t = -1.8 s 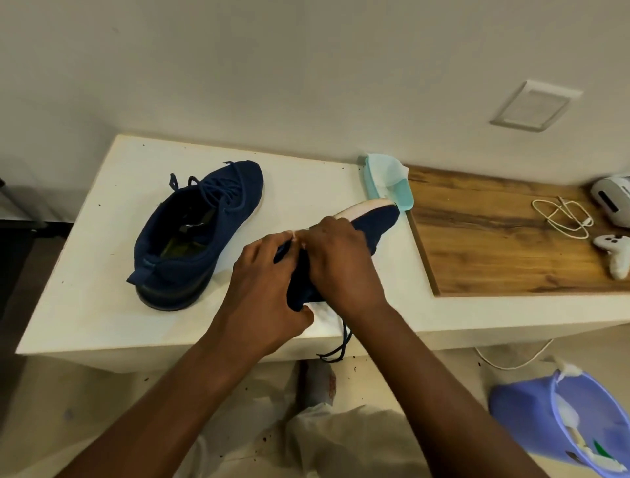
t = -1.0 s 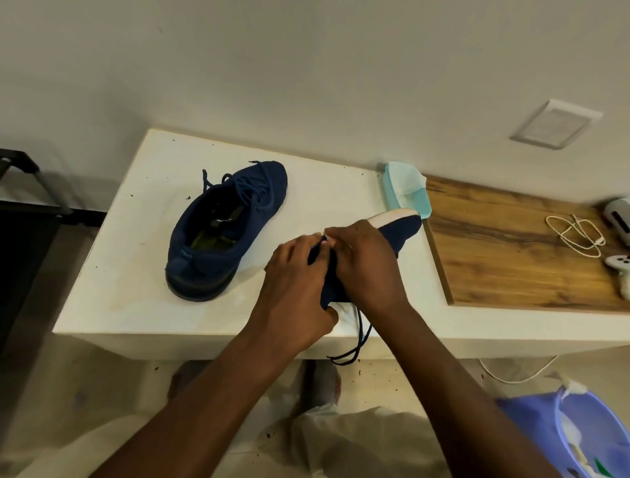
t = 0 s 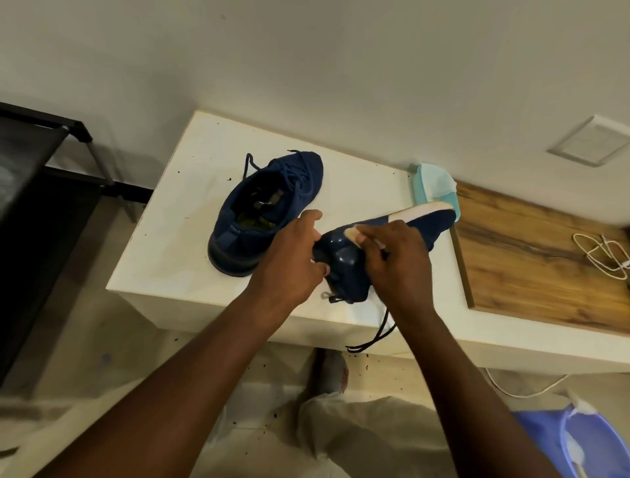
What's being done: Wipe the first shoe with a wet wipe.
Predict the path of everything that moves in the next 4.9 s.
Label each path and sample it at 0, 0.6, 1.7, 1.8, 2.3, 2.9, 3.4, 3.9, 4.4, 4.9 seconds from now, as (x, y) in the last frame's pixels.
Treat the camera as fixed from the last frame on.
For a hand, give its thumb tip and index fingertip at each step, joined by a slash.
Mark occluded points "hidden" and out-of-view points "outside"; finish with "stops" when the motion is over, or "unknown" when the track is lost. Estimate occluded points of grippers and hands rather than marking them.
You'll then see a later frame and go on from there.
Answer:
navy blue sneaker: (379, 246) (388, 243) (399, 234) (393, 238) (383, 266) (379, 255) (372, 254) stops
crumpled white wet wipe: (352, 235) (337, 277) (427, 226) (436, 230) (418, 241) (390, 254) (391, 238) (401, 224) (412, 259) (376, 273)
left hand: (327, 267)/(320, 211) (332, 259)/(333, 229) (366, 266)/(355, 228) (359, 261)/(347, 234) (368, 256)/(357, 221) (388, 260)/(376, 267) (384, 276)/(377, 272) (379, 289)/(375, 280) (378, 258)/(370, 258) (369, 250)/(363, 255)
right hand: (364, 232)/(359, 226) (343, 280)/(337, 279) (432, 226)/(429, 223) (442, 230)/(439, 228) (424, 235)/(420, 238) (394, 251)/(386, 250) (401, 238)/(390, 231) (407, 220)/(398, 221) (413, 256)/(407, 253) (373, 271)/(365, 264)

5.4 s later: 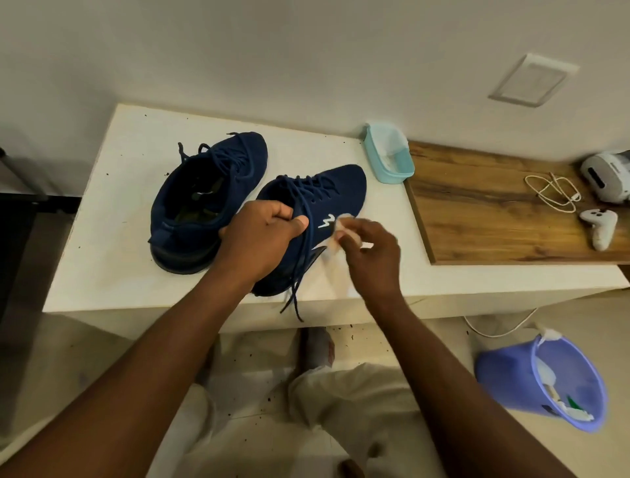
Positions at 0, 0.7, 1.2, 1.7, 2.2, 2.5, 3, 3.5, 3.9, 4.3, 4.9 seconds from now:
navy blue sneaker: (307, 219) (304, 224) (318, 231) (317, 236) (321, 236) (325, 234) (319, 237) (308, 240) (314, 240) stops
crumpled white wet wipe: (344, 232) (321, 230) (355, 230) (343, 209) (336, 228) (352, 224) (347, 226) (345, 210) (318, 214) (334, 209) (312, 217)
left hand: (312, 214)/(306, 229) (307, 215)/(306, 230) (311, 227)/(317, 235) (318, 208)/(324, 222) (313, 228)/(317, 226) (312, 215)/(302, 250) (294, 229)/(288, 235) (303, 208)/(296, 193) (305, 208)/(306, 204) (308, 216)/(298, 207) (298, 215)/(282, 216)
right hand: (341, 230)/(342, 219) (323, 224)/(317, 211) (352, 219)/(350, 221) (353, 204)/(349, 198) (335, 223)/(325, 211) (356, 220)/(350, 214) (349, 222)/(344, 214) (352, 203)/(348, 196) (315, 210)/(307, 196) (336, 206)/(328, 198) (318, 210)/(309, 201)

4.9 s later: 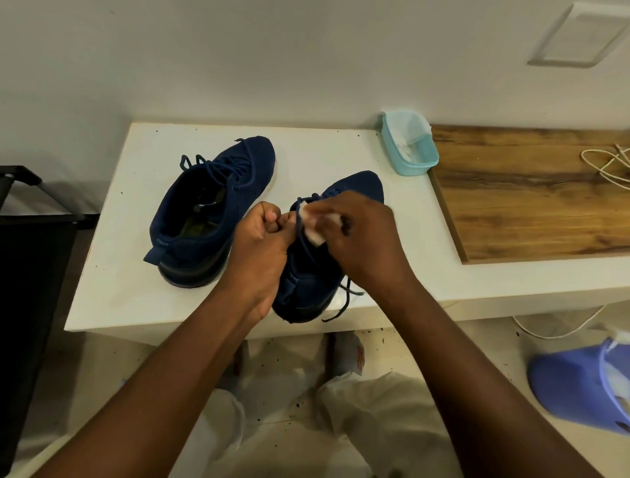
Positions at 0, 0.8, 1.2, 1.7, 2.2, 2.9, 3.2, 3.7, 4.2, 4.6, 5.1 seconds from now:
navy blue sneaker: (321, 248) (324, 247) (325, 246) (329, 249) (330, 247) (334, 225) (334, 232) (325, 235) (323, 234) (324, 232) (324, 237)
crumpled white wet wipe: (315, 222) (342, 210) (340, 208) (335, 216) (345, 207) (367, 219) (383, 216) (364, 189) (355, 210) (346, 215) (352, 244)
left hand: (300, 221)/(280, 224) (303, 220)/(279, 231) (302, 221)/(277, 229) (308, 224)/(285, 240) (306, 214)/(281, 236) (341, 280)/(342, 243) (329, 286)/(334, 252) (329, 285)/(331, 252) (331, 282)/(332, 249) (333, 281)/(333, 247) (334, 268)/(313, 235)
right hand: (321, 214)/(310, 205) (345, 203)/(337, 201) (336, 196)/(334, 205) (324, 209)/(311, 209) (348, 206)/(344, 193) (367, 218)/(368, 205) (387, 215)/(389, 202) (367, 188)/(364, 184) (364, 214)/(350, 206) (351, 210)/(342, 210) (353, 245)/(343, 243)

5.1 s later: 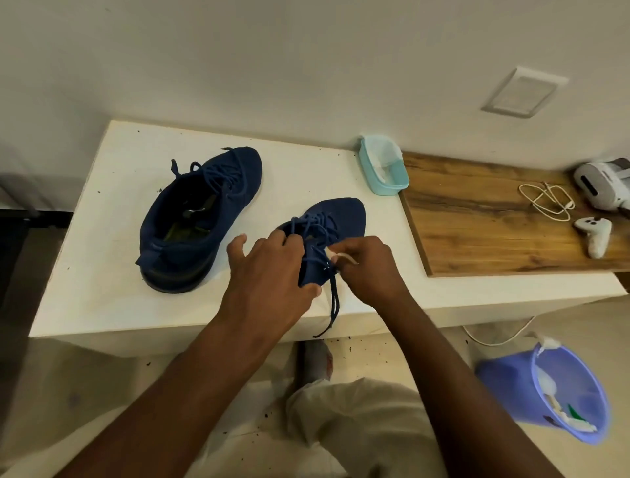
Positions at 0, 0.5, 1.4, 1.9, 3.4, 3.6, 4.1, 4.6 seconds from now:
navy blue sneaker: (313, 248) (323, 255) (316, 252) (317, 252) (325, 253) stops
crumpled white wet wipe: (335, 255) (366, 229) (333, 225) (332, 240) (364, 184) (343, 239) (358, 214) (361, 181)
left hand: (322, 277)/(302, 246) (322, 239)/(313, 223) (320, 248)/(306, 238) (321, 256)/(305, 238) (334, 262)/(312, 235) stops
right hand: (336, 257)/(327, 254) (368, 223)/(369, 215) (344, 223)/(334, 222) (343, 239)/(334, 228) (373, 180)/(366, 180) (355, 238)/(346, 234) (368, 217)/(359, 212) (365, 175)/(363, 176)

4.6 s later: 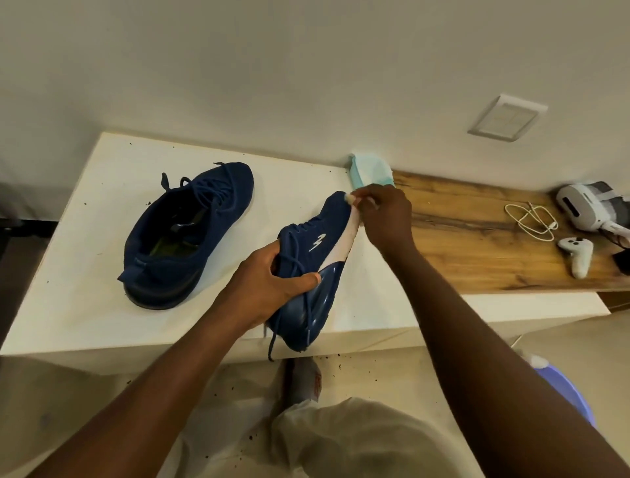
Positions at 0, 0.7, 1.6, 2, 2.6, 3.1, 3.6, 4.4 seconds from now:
navy blue sneaker: (311, 268) (293, 281) (316, 319) (319, 331) (327, 308) (323, 291) (322, 293) (328, 291)
crumpled white wet wipe: (350, 199) (352, 258) (341, 254) (352, 258) (350, 258) (358, 252) (340, 255) (351, 265)
left hand: (319, 276)/(300, 249) (325, 311)/(345, 257) (347, 379)/(356, 324) (341, 402)/(346, 344) (322, 314)/(341, 268) (304, 281)/(321, 253) (306, 293)/(318, 258) (309, 292)/(321, 260)
right hand: (355, 194)/(352, 195) (355, 263)/(348, 258) (358, 262)/(341, 251) (363, 252)/(347, 249) (366, 267)/(357, 257) (374, 264)/(358, 254) (353, 255)/(337, 248) (357, 287)/(347, 259)

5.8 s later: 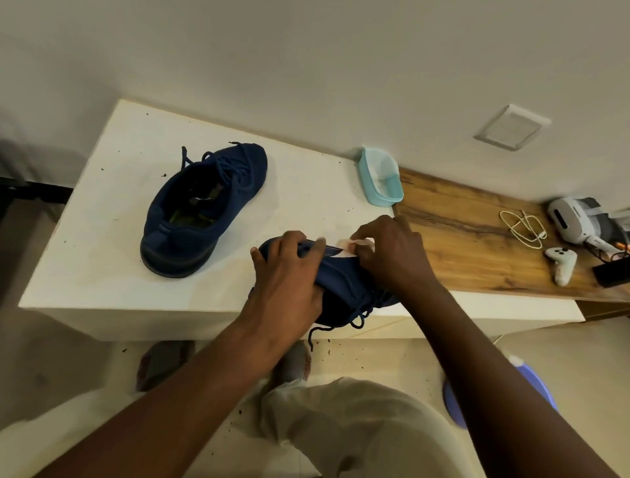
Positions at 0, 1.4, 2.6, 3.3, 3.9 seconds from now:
navy blue sneaker: (335, 278) (342, 281) (343, 281) (343, 280) (342, 264)
crumpled white wet wipe: (356, 244) (375, 259) (394, 257) (397, 244) (399, 233)
left hand: (315, 281)/(322, 233) (308, 270)/(313, 239) (311, 268)/(309, 221) (308, 272)/(327, 244) (303, 245)/(322, 224)
right hand: (361, 244)/(353, 241) (389, 268)/(371, 257) (413, 270)/(397, 253) (368, 284)/(361, 254) (408, 261)/(404, 232)

